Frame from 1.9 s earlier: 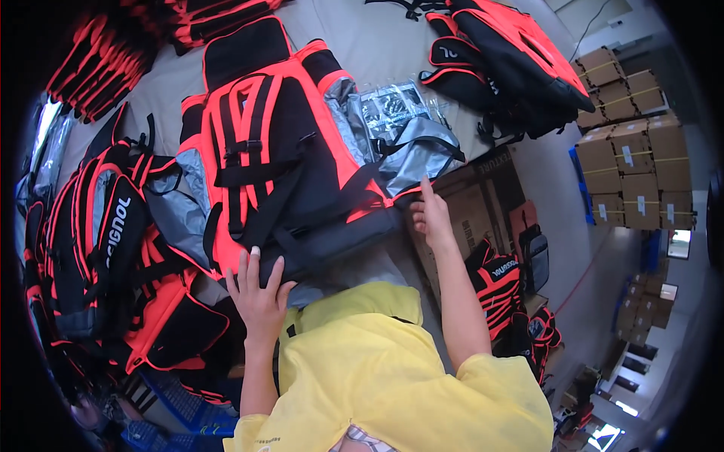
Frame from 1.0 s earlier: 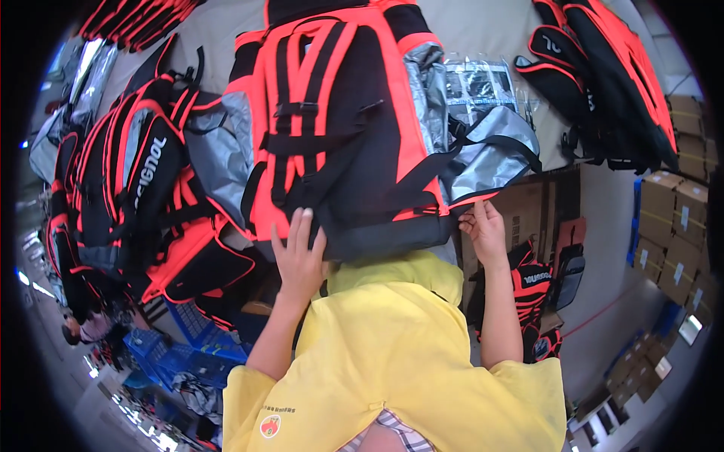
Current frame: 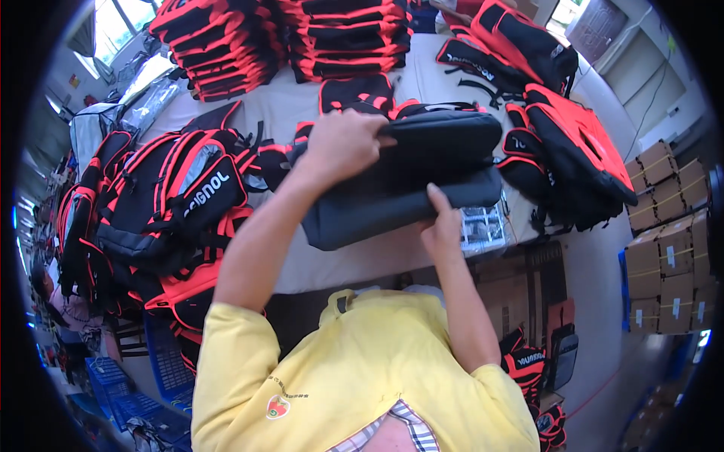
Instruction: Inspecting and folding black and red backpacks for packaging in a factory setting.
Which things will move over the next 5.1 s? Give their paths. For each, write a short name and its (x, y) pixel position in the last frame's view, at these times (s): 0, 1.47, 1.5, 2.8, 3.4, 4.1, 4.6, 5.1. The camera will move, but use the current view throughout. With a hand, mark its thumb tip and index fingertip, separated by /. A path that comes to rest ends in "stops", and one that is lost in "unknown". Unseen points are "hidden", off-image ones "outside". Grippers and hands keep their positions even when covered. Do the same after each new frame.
red and black Rossignol backpack: (396, 169) (358, 178) (361, 176) (364, 187) (362, 175) (349, 157) (360, 172) (360, 177)
left hand: (390, 141)/(377, 133) (342, 256)/(317, 237) (344, 256)/(319, 237) (326, 253)/(316, 236) (386, 265)/(376, 240) (348, 177)/(335, 162) (371, 243)/(376, 232) (374, 198)/(366, 199)
right hand: (432, 187)/(427, 182) (386, 187)/(388, 180) (375, 178)/(376, 170) (402, 297)/(404, 281) (376, 200)/(382, 190) (477, 270)/(485, 273) (396, 172)/(401, 163) (414, 181)/(412, 173)

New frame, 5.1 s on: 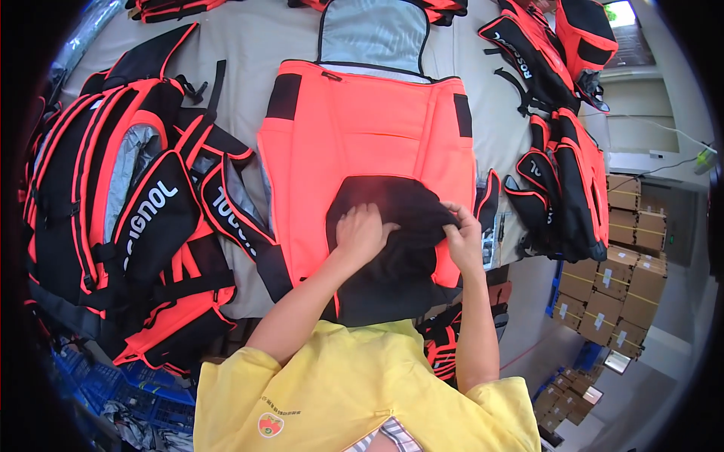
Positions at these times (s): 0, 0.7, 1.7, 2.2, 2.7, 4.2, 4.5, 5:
red and black Rossignol backpack: (368, 186) (368, 190) (368, 173) (369, 171) (380, 157) (370, 155) (378, 155) (385, 186)
left hand: (383, 220)/(372, 218) (373, 253)/(360, 252) (376, 177)/(370, 165) (381, 190)/(383, 161) (372, 157)/(364, 123) (363, 118)/(349, 88) (392, 118)/(366, 126) (387, 215)/(368, 216)
right hand: (441, 217)/(440, 204) (385, 269)/(378, 258) (368, 201)/(372, 202) (628, 301)/(652, 288) (439, 158)/(414, 128) (411, 112)/(431, 114) (431, 169)/(455, 165) (418, 215)/(442, 216)

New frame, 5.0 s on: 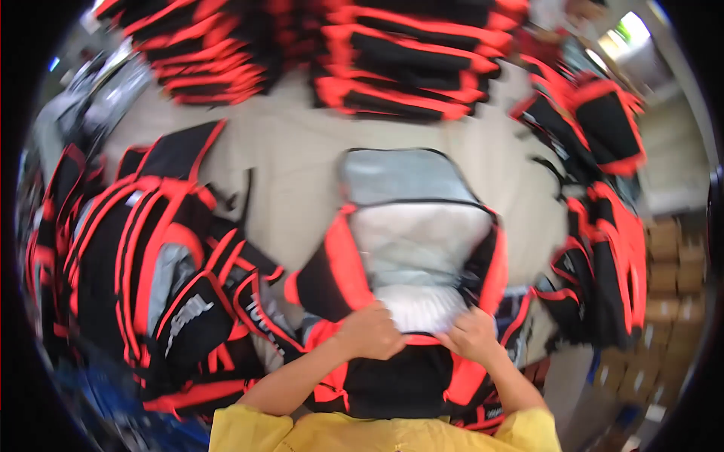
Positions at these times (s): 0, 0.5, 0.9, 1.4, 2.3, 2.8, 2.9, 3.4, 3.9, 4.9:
red and black Rossignol backpack: (405, 311) (397, 311) (406, 326) (399, 326) (394, 290) (396, 284) (400, 279) (401, 277) (406, 288) (411, 302)
left hand: (404, 339)/(386, 339) (382, 326)/(366, 331) (368, 346)/(354, 351) (367, 351)/(358, 352) (416, 247)/(412, 211) (418, 254)/(414, 218) unknown
right hand: (435, 337)/(459, 339) (394, 343)/(415, 337) (432, 345)/(454, 347) (426, 348)/(444, 346) (430, 247)/(430, 250) (409, 115)/(414, 114) (439, 89)/(438, 95) (468, 91)/(461, 97) (540, 209)/(535, 202) (403, 436)/(387, 421)

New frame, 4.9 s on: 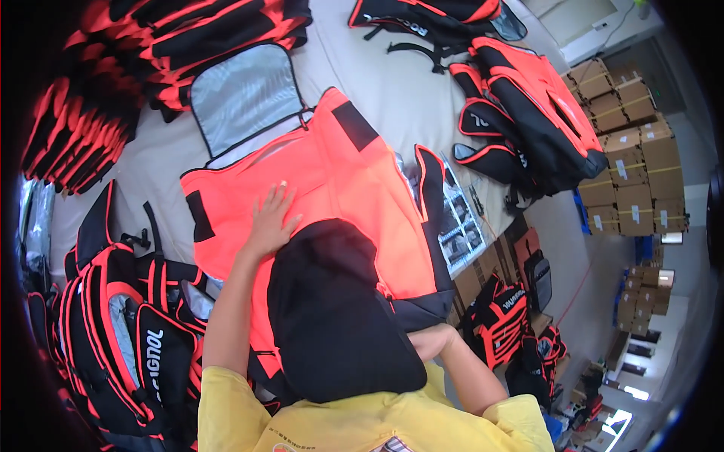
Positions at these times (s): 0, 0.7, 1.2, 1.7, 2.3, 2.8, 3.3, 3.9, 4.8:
red and black Rossignol backpack: (322, 232) (309, 233) (313, 231) (313, 254) (312, 254) (316, 235) (330, 231) (657, 130) (560, 154)
left hand: (291, 214)/(287, 187) (328, 304)/(310, 272) (320, 291)/(302, 265) (247, 351)/(231, 341) (262, 370)/(288, 359) (284, 346)/(280, 340) (278, 364)/(282, 336) (607, 134)/(597, 122) (350, 346)/(353, 337)
right hand: (396, 369)/(372, 361) (363, 304)/(370, 272) (358, 300)/(364, 272) (428, 288)/(418, 275) (446, 275)/(435, 265) (411, 302)/(389, 305) (380, 326)/(376, 309) unknown

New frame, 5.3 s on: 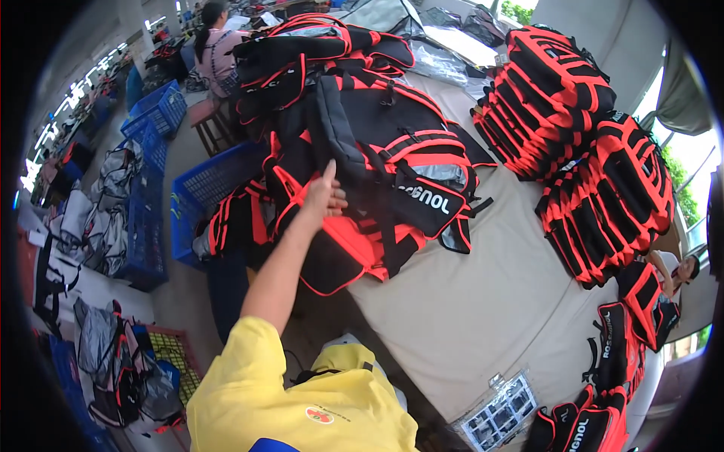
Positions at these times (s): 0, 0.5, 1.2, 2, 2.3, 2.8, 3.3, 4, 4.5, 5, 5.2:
red and black Rossignol backpack: (390, 147) (431, 173) (457, 257) (517, 240) (597, 252) (510, 306) (474, 299) (476, 306) (476, 306) (478, 310) (473, 314)
red and black Rossignol backpack: (328, 220) (328, 220) (328, 220) (371, 220) (389, 225) (367, 170) (377, 173) stops
left hand: (333, 161)/(340, 186) (498, 221)/(489, 237) (436, 351)/(422, 360) (381, 280)/(385, 251) (364, 167)/(350, 159) (322, 89)/(319, 83) (439, 280)/(434, 252) (429, 299)/(419, 277) (426, 306)/(418, 284) (431, 307)/(421, 285) (432, 307)/(425, 284)
right hand: outside (486, 435)/(495, 433) outside (556, 245)/(564, 241) (640, 290)/(648, 291) (537, 383)/(555, 365) (455, 383)/(474, 379) (473, 361)/(496, 363) (473, 367)/(495, 368) (478, 366)/(499, 367) (480, 367)/(502, 367)

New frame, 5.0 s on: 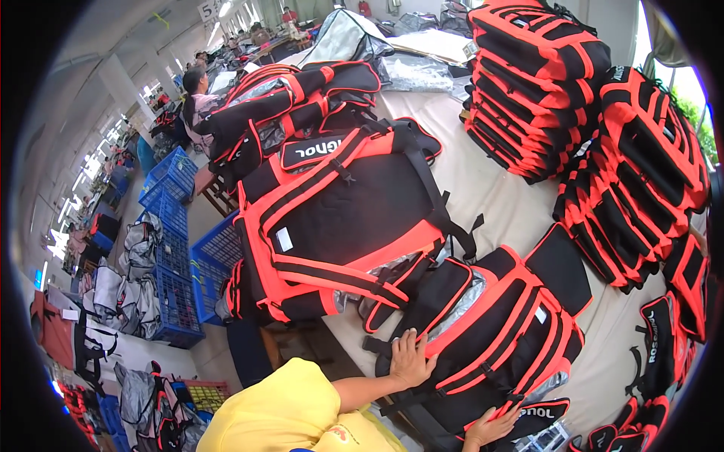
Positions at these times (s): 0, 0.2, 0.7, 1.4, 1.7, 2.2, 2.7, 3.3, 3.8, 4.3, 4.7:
red and black Rossignol backpack: (496, 345) (490, 351) (491, 359) (480, 369) (477, 369) (474, 345) (489, 351) (499, 346) (505, 341) (503, 360) (498, 354)
left hand: (436, 355)/(424, 333) (437, 355)/(425, 332) (432, 345)/(424, 326) (406, 379)/(404, 347) (383, 405)/(391, 388) (419, 361)/(411, 356) (435, 357)/(427, 341) (378, 315)/(379, 327) (412, 313)/(409, 308) (416, 370)/(417, 361) (385, 363)/(385, 353)
right hand: (495, 408)/(520, 405) (496, 409)/(521, 407) (497, 407)/(521, 405) (492, 439)/(510, 433) (502, 433)/(517, 424) (418, 374)/(421, 361) (428, 379)/(440, 381) (444, 384)/(451, 383) (436, 376)/(446, 377) (435, 379)/(446, 381) (435, 390)/(449, 393)

